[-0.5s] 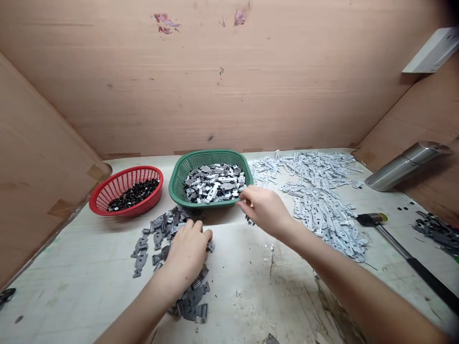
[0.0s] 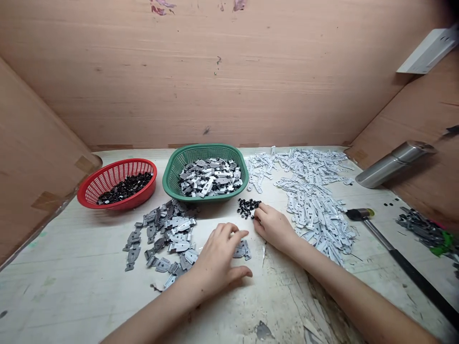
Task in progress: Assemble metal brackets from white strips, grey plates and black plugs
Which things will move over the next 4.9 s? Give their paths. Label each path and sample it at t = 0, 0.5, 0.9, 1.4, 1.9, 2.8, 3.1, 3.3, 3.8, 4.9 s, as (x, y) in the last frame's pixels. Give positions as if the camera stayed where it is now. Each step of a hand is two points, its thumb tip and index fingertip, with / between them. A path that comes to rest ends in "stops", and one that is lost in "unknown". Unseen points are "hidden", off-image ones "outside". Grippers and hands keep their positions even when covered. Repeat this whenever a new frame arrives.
grey plate: (240, 249) (243, 255) (256, 252) (248, 251) (246, 248) (253, 249) stops
white strip: hidden hidden hidden hidden hidden hidden hidden hidden (298, 234) (273, 230)
black plug: hidden (257, 215) (267, 224) (246, 246) (246, 250) (244, 252) (244, 249) stops
black plug: hidden hidden hidden hidden hidden (258, 214) (263, 242) stops
left hand: (249, 271)/(250, 239) (240, 253)/(239, 251) (254, 250)/(243, 250) (251, 245)/(246, 256) (248, 244)/(243, 254) (244, 246)/(238, 251) (246, 244)/(238, 251) stops
right hand: (257, 219)/(256, 221) (262, 219)/(257, 221) (272, 223)/(268, 227) (255, 250)/(251, 255) (258, 246)/(254, 250) (262, 216)/(259, 220) (273, 246)/(272, 251) (269, 250)/(267, 255) (304, 232)/(299, 233) (282, 230)/(274, 230)

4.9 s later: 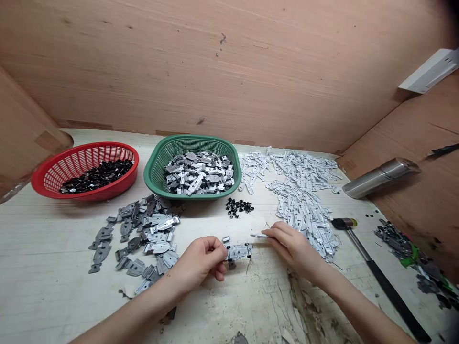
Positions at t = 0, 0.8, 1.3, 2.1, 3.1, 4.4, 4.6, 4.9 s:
grey plate: (238, 252) (238, 258) (241, 259) (236, 266) (231, 265) (238, 256) (235, 175) hidden
white strip: (261, 236) (243, 253) (243, 256) (239, 264) (234, 264) (238, 253) (235, 173) hidden
left hand: (232, 248)/(222, 257) (233, 252)/(225, 260) (235, 252)/(228, 262) (244, 264)/(241, 273) (243, 264)/(240, 270) (238, 256)/(237, 258) (229, 247)/(235, 225) (222, 246)/(226, 247)
right hand: (271, 236)/(262, 235) (253, 248)/(248, 250) (254, 252)/(254, 257) (245, 255)/(250, 267) (246, 270)/(250, 273) (256, 260)/(251, 263) (244, 194)/(239, 191) (244, 198)/(243, 203)

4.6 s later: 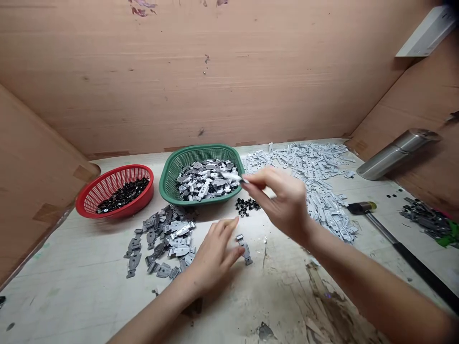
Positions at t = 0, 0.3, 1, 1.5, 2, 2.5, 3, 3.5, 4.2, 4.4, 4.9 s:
grey plate: (246, 254) (244, 259) (253, 262) (252, 257) (251, 257) (253, 252) stops
black plug: hidden hidden (256, 226) (255, 243) (249, 258) (245, 254) stops
black plug: hidden hidden hidden hidden hidden hidden (261, 213) (269, 227) (264, 252) stops
left hand: (241, 244)/(245, 224) (236, 245)/(241, 245) (240, 264)/(239, 263) (245, 260)/(242, 264) (250, 254)/(246, 264) (246, 250)/(240, 260) stops
right hand: (245, 193)/(241, 192) (250, 198)/(250, 202) (259, 227)/(258, 229) (259, 245)/(259, 250) (258, 262)/(253, 267) (261, 210)/(261, 208) (267, 214)/(262, 215) (274, 228)/(273, 230) (287, 226)/(283, 228) (299, 207)/(295, 209) (294, 201)/(293, 207)

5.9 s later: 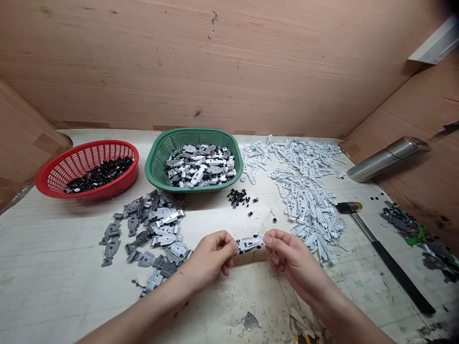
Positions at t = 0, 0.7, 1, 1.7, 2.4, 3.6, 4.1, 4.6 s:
left hand: (240, 243)/(234, 253) (242, 244)/(235, 254) (243, 244)/(236, 253) (244, 245)/(236, 253) (242, 242)/(238, 251) (243, 240)/(236, 248) (250, 245)/(245, 258) (249, 245)/(247, 262)
right hand: (265, 237)/(269, 247) (264, 240)/(271, 250) (263, 241)/(271, 251) (262, 244)/(270, 251) (261, 242)/(272, 250) (258, 243)/(260, 248) (257, 247)/(259, 250) (256, 256)/(254, 251)

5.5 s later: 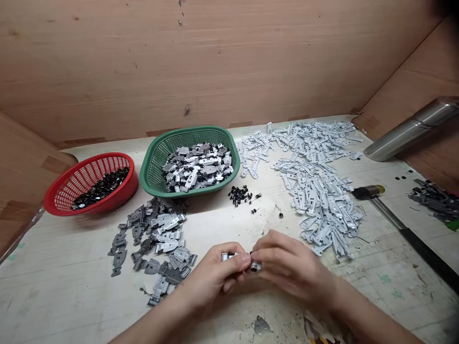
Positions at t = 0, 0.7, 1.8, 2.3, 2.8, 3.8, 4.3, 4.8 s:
grey plate: (240, 260) (239, 231) hidden hidden hidden hidden hidden hidden
white strip: (240, 258) (239, 229) hidden hidden hidden hidden hidden hidden
grey plate: hidden hidden (239, 248) (245, 247) (244, 249) (248, 244) stops
black plug: (281, 215) hidden (276, 212) (271, 221) (245, 244) (238, 247) stops
black plug: hidden hidden hidden hidden hidden (254, 211) (257, 243) (257, 242)
left hand: (254, 253)/(246, 270) (231, 239)/(232, 224) (223, 244)/(234, 244) (230, 259)/(241, 257) (245, 249)/(239, 255) (236, 243)/(232, 253) stops
right hand: (264, 274)/(255, 258) (255, 236)/(255, 247) (285, 217)/(279, 220) (276, 222)/(271, 226) (258, 249)/(251, 254) (259, 211)/(256, 217) (267, 248)/(261, 253) (291, 182)/(287, 182)

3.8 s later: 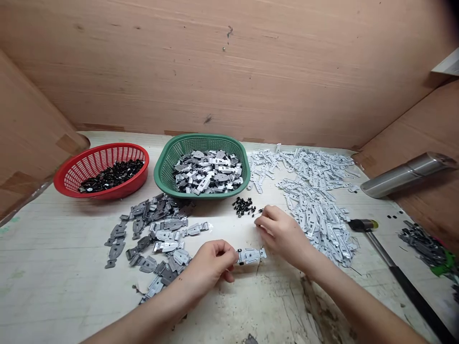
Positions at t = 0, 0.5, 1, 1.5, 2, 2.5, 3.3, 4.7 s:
grey plate: (250, 256) (250, 258) (250, 256) (250, 257) (248, 253) (246, 254) (250, 257) (246, 182)
white strip: hidden hidden (291, 202) (277, 209) (286, 228) (260, 251) (252, 255) (246, 180)
black plug: (257, 225) (259, 256) (259, 255) (260, 255) (257, 251) hidden hidden hidden
left hand: (239, 253)/(233, 262) (240, 255)/(234, 265) (240, 253)/(234, 263) (240, 253)/(234, 263) (240, 250)/(232, 258) (241, 251)/(233, 257) (244, 253)/(236, 260) (223, 243)/(223, 217)
right hand: (262, 225)/(259, 231) (268, 263)/(262, 266) (293, 202)/(290, 202) (284, 215)/(279, 212) (286, 223)/(288, 227) (275, 249)/(279, 255) (266, 252)/(269, 255) (251, 197)/(249, 202)

